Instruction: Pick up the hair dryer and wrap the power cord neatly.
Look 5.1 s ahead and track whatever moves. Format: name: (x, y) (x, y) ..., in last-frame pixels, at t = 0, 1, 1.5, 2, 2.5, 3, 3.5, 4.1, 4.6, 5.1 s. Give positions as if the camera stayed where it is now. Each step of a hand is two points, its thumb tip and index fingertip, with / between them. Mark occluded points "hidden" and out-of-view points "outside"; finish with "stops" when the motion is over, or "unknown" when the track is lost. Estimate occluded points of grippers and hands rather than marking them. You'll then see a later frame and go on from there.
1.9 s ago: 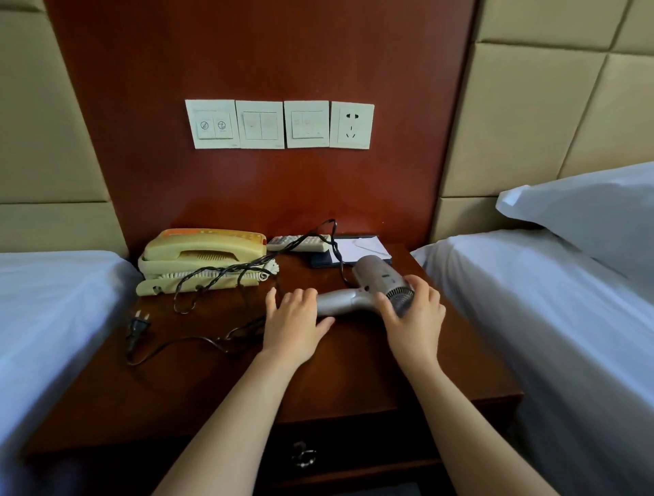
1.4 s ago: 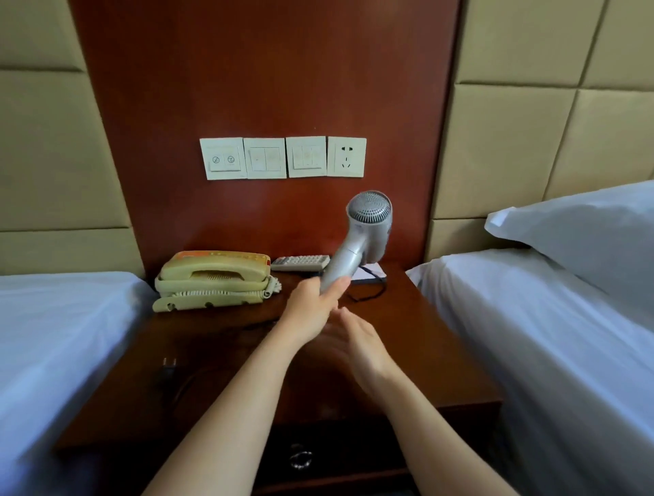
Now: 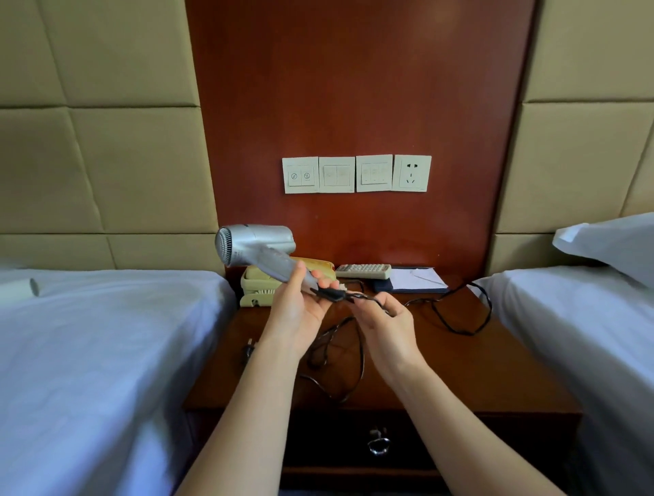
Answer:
silver hair dryer with black cord: (260, 255) (196, 269) (209, 280) (219, 280) (201, 266) (200, 255) (268, 281) (323, 283) (344, 262) (316, 284)
left hand: (304, 261)/(313, 269) (226, 309)/(221, 315) (236, 321)/(228, 326) (241, 322)/(234, 327) (238, 297)/(231, 305) (235, 287)/(229, 293) (296, 315)/(294, 318) (352, 313)/(350, 312) (363, 301)/(361, 310) (305, 333)/(300, 322)
right hand: (351, 300)/(368, 313) (366, 357)/(385, 350) (351, 390)/(357, 365) (354, 416)/(362, 365) (365, 290)/(359, 289) (336, 230)/(341, 233) (383, 289)/(381, 300) (416, 314)/(404, 333) (420, 317)/(447, 332) (425, 265)/(438, 290)

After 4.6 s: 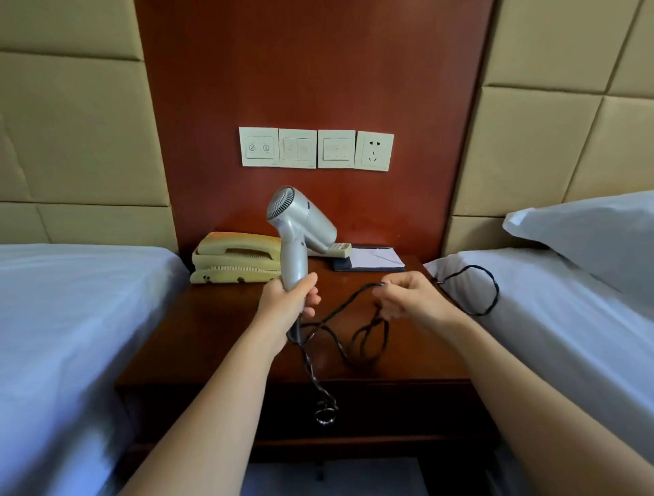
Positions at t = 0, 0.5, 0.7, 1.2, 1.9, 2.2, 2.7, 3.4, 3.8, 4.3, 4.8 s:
silver hair dryer with black cord: (293, 232) (264, 255) (311, 289) (362, 308) (301, 250) (328, 258) (338, 271) (360, 306) (393, 301) (293, 222) (317, 253)
left hand: (314, 274)/(312, 284) (252, 306)/(247, 295) (277, 342)/(271, 339) (306, 308)/(318, 357) (297, 291)/(283, 268) (327, 296)/(309, 279) (311, 277)/(311, 291) (309, 295)/(298, 315) (321, 294)/(315, 322) (274, 268)/(287, 274) (290, 268)/(294, 280)
right hand: (370, 290)/(393, 303) (376, 238)/(388, 263) (374, 222)/(381, 248) (375, 257)/(389, 273) (340, 302)/(362, 318) (329, 268)/(335, 273) (340, 302)/(363, 309) (397, 265)/(404, 272) (416, 278)/(401, 276) (366, 325)/(383, 327) (372, 275)/(371, 264)

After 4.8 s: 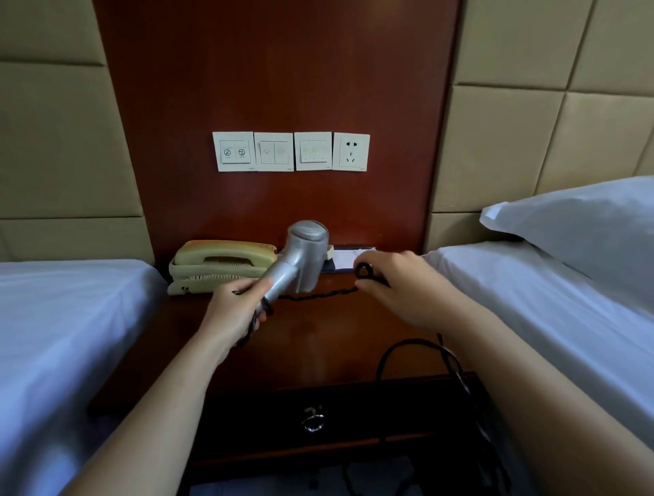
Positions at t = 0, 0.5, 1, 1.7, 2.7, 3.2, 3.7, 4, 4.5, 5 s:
silver hair dryer with black cord: (296, 257) (348, 300) (354, 304) (371, 281) (310, 241) (289, 239) (321, 260) (331, 293) (323, 295) (359, 296)
left hand: (270, 274)/(275, 286) (338, 316)/(302, 325) (316, 299)/(300, 322) (313, 297)/(307, 320) (327, 304)/(327, 290) (302, 293)/(294, 278) (338, 301)/(308, 311) (336, 294)/(317, 326) (322, 301)/(312, 326) (336, 303)/(327, 333)
right hand: (353, 276)/(352, 266) (318, 258)/(319, 245) (352, 245)/(357, 246) (387, 303)/(381, 296) (339, 281)/(347, 297) (342, 305)/(355, 319) (315, 274)/(316, 287) (314, 273)/(318, 286) (304, 280)/(317, 297) (346, 277)/(403, 279)

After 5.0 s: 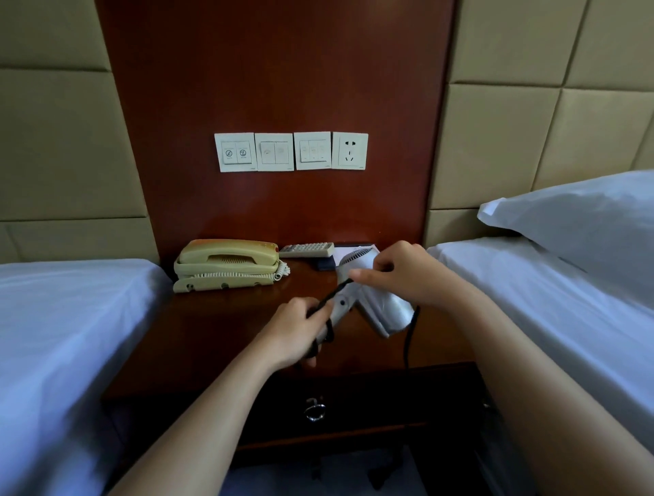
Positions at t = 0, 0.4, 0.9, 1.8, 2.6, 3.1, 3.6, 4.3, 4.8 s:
silver hair dryer with black cord: (357, 290) (383, 325) (320, 260) (342, 307) (325, 293) (284, 296) (249, 289) (245, 287) (311, 305)
left hand: (335, 297)/(326, 326) (341, 321)/(324, 335) (294, 279)/(313, 315) (337, 332)/(319, 326) (312, 307)/(291, 317) (270, 311)/(256, 328) (233, 306)/(225, 327) (237, 303)/(232, 330) (272, 326)/(290, 360)
right hand: (344, 272)/(399, 274) (382, 263)/(420, 276) (349, 300)/(377, 321) (324, 301)/(328, 296) (361, 262)/(378, 283) (455, 258)/(450, 262) (490, 259)/(478, 262) (393, 253)/(416, 275) (432, 263)/(441, 290)

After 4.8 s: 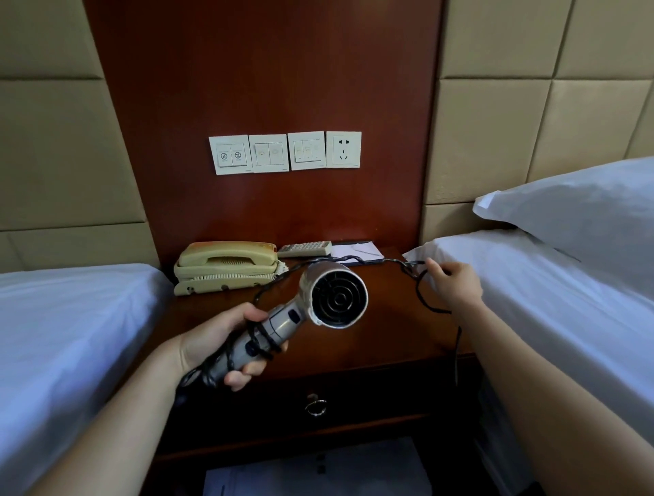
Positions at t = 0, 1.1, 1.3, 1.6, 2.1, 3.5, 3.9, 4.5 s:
silver hair dryer with black cord: (309, 303) (261, 249) (262, 250) (267, 245) (233, 266) (288, 288) (338, 306) (264, 242)
left hand: (269, 325)/(289, 357) (251, 262)/(271, 281) (253, 261)/(272, 280) (259, 260)/(276, 279) (241, 275)/(233, 289) (279, 295)/(257, 306) (301, 306)/(291, 336) (247, 253)/(275, 285)
right hand: (427, 258)/(436, 285) (418, 325)/(420, 335) (417, 324)/(396, 325) (401, 322)/(386, 330) (325, 300)/(337, 306) (384, 183)/(398, 220) (403, 225)/(414, 256) (343, 308)/(357, 325)

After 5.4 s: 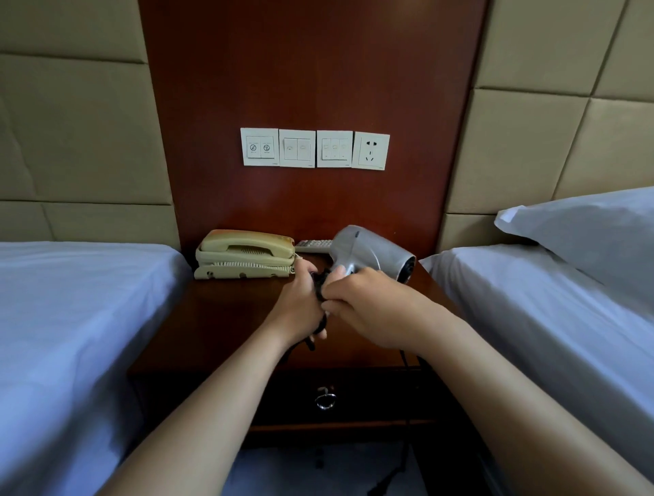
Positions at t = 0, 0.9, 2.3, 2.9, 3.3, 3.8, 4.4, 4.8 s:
silver hair dryer with black cord: (350, 258) (319, 249) (369, 251) (286, 232) (344, 269) (368, 288) (374, 293) (401, 323)
left hand: (340, 271)/(325, 274) (299, 257)/(294, 262) (323, 269)/(346, 291) (268, 269)/(293, 280) (310, 269)/(318, 303) (384, 301)/(342, 309) (338, 278)/(326, 297) (338, 296)/(343, 315)
right hand: (321, 297)/(332, 307) (407, 276)/(376, 268) (391, 290)/(395, 311) (356, 299)/(384, 314) (342, 277)/(361, 295) (357, 258)/(355, 281) (403, 237)/(420, 262) (415, 251)/(441, 272)

